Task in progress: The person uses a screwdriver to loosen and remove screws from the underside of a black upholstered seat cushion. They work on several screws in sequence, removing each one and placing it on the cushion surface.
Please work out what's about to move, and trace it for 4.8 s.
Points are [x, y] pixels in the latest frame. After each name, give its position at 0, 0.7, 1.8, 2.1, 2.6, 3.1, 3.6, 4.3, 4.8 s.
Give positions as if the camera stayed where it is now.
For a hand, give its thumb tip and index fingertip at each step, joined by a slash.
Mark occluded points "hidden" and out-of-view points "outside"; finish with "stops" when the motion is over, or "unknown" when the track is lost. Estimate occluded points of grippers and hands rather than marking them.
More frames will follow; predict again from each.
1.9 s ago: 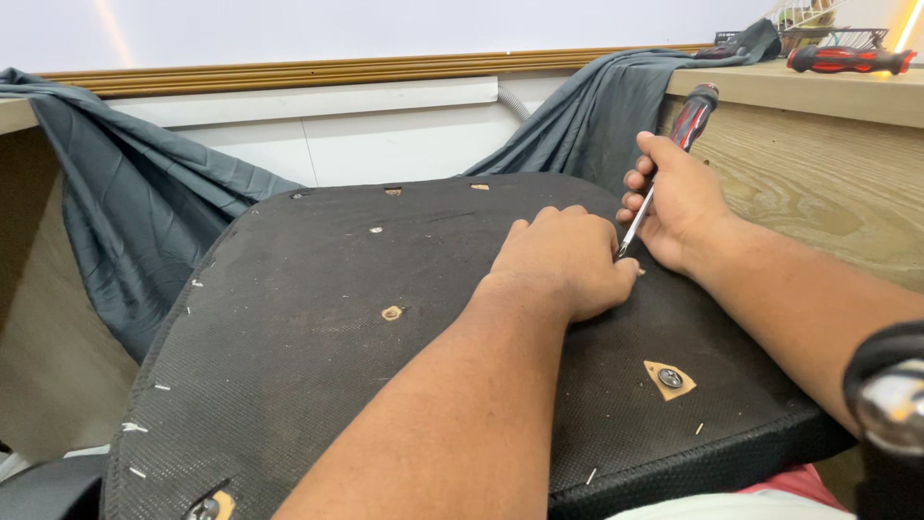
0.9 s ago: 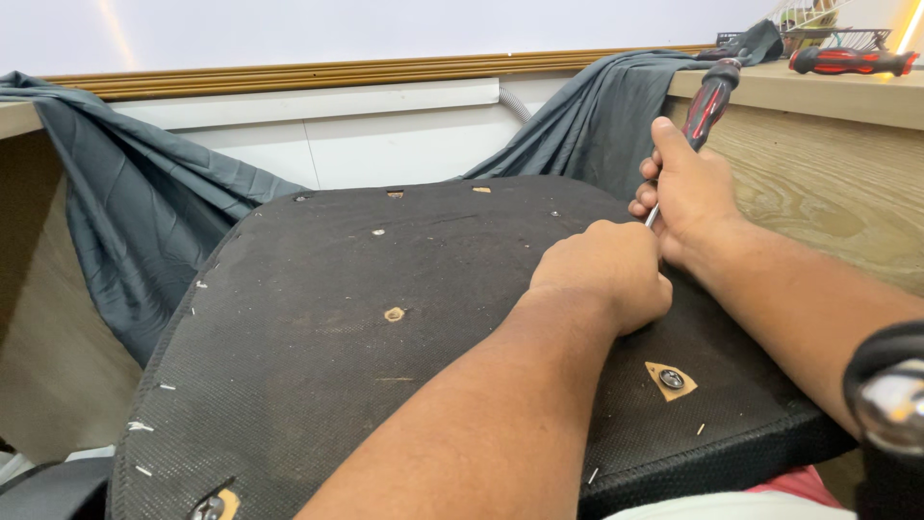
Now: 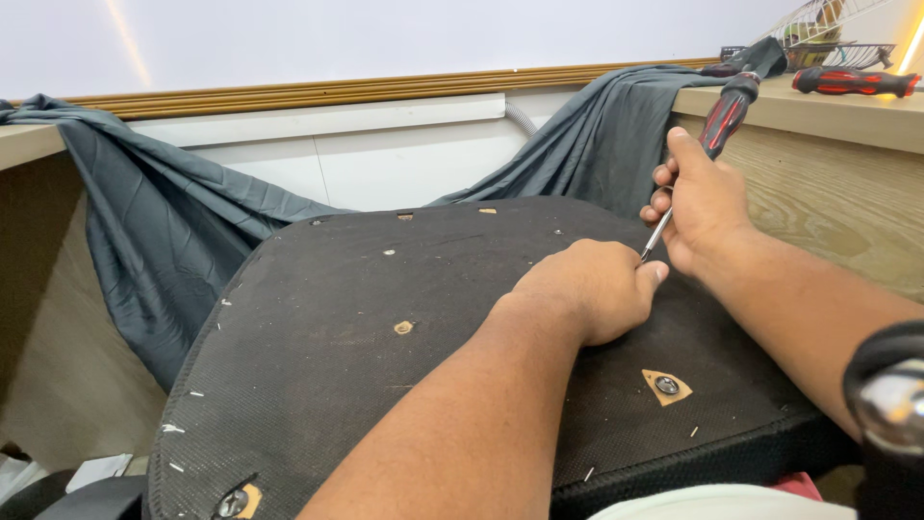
red and black screwdriver: [703, 159] [716, 159] [703, 139] [706, 135] [705, 132] [669, 153] [700, 152] [659, 167] [650, 174]
left hand: [657, 270]/[635, 289] [650, 244]/[620, 269] [647, 286]/[620, 277] [645, 287]/[620, 281] [642, 285]/[619, 277] [661, 285]/[643, 265] [650, 287]/[640, 274] [642, 286]/[627, 264] [639, 286]/[625, 270]
right hand: [676, 133]/[675, 165] [693, 133]/[691, 164] [680, 103]/[678, 134] [686, 98]/[678, 137] [686, 87]/[681, 134] [640, 119]/[645, 151] [682, 109]/[677, 154] [634, 140]/[638, 180] [645, 138]/[631, 177]

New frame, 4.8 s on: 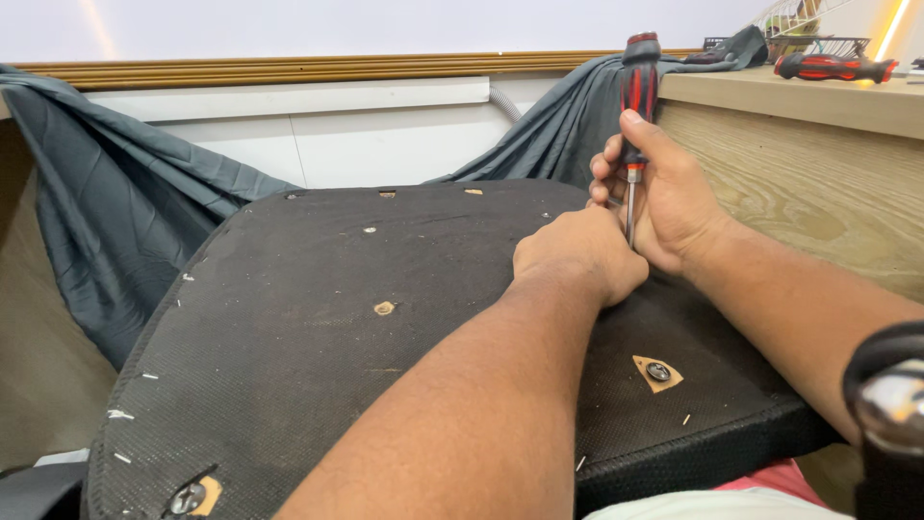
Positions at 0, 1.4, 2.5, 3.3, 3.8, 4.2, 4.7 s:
red and black screwdriver: [635, 152] [645, 144] [627, 145] [615, 144] [601, 156] [612, 155] [633, 152]
left hand: [623, 265]/[609, 250] [653, 244]/[626, 226] [634, 238]/[611, 221] [622, 250]/[611, 218] [577, 255]/[589, 244] [577, 249]/[587, 252] [583, 247]/[589, 247]
right hand: [632, 114]/[617, 154] [612, 137]/[607, 173] [597, 159]/[581, 188] [592, 168]/[581, 196] [601, 193]/[582, 187] [616, 201]/[580, 193] [622, 210]/[613, 201]

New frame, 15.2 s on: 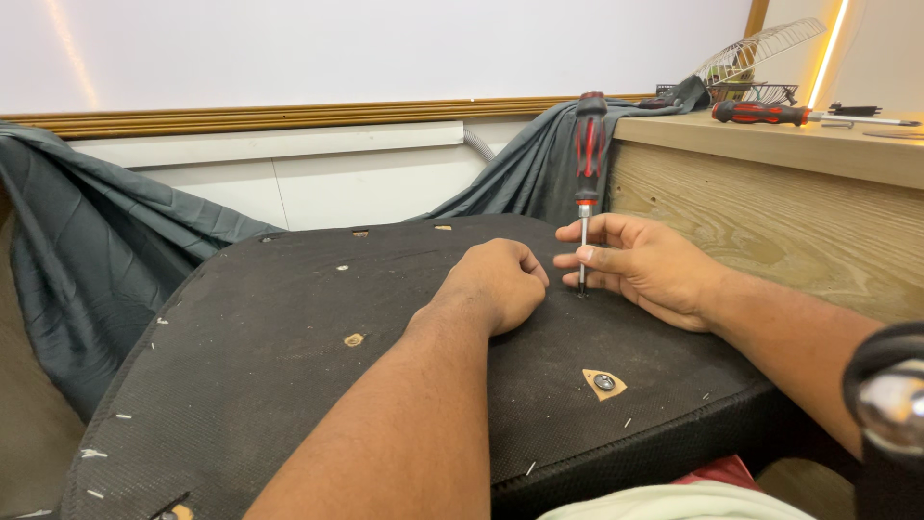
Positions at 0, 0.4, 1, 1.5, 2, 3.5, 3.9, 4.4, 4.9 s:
red and black screwdriver: [588, 194] [586, 194] [580, 193] [583, 194] [596, 195] [587, 194] [595, 193] [594, 189] [474, 181]
left hand: [522, 288]/[541, 291] [523, 288]/[542, 290] [525, 287]/[541, 291] [525, 287]/[542, 290] [528, 289]/[543, 292] [528, 288]/[543, 291] [530, 288]/[542, 287] [471, 293]/[474, 290] [404, 304]/[391, 310]
right hand: [582, 251]/[562, 239] [579, 256]/[565, 233] [578, 262]/[560, 235] [580, 255]/[569, 235] [583, 257]/[569, 234] [584, 252]/[568, 239] [585, 252]/[569, 243] [573, 249]/[560, 240] [446, 228]/[436, 223]

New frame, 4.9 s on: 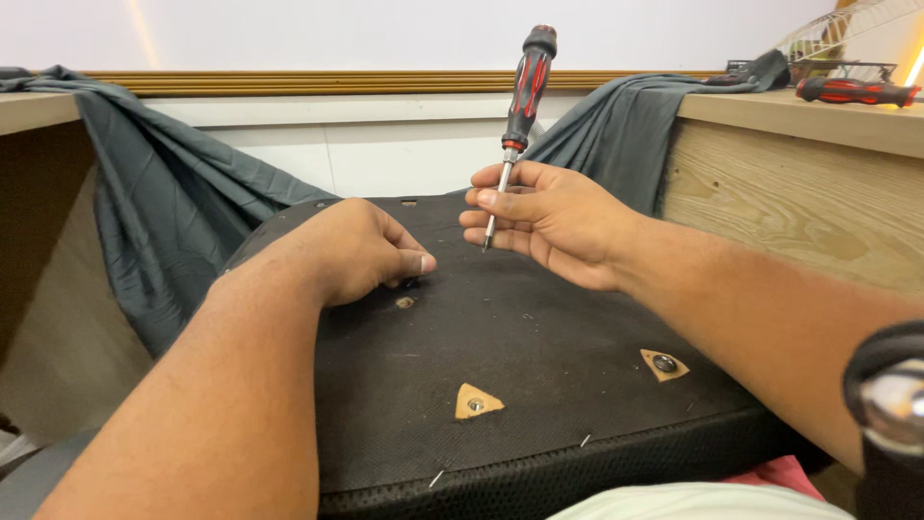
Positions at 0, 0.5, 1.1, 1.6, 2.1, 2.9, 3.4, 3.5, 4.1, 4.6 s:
red and black screwdriver: [515, 140] [445, 167] [485, 191] [466, 181] [437, 167] [384, 153] [373, 151] [385, 152] [376, 152] [374, 154]
black screw: [410, 282] [403, 291] [394, 302] stops
left hand: [435, 266]/[421, 272] [415, 284]/[391, 294] [389, 286]/[395, 277] [366, 269]/[372, 266] [368, 271]/[367, 267] [375, 258]/[369, 257] [369, 260]/[366, 257] stops
right hand: [483, 190]/[472, 185] [433, 214]/[412, 223] [427, 227]/[409, 237] [422, 222]/[406, 256] [403, 212]/[397, 246] [370, 231]/[356, 239] [370, 245]/[363, 239] [371, 240]/[358, 236] [381, 244]/[371, 241] [381, 251]/[378, 245]

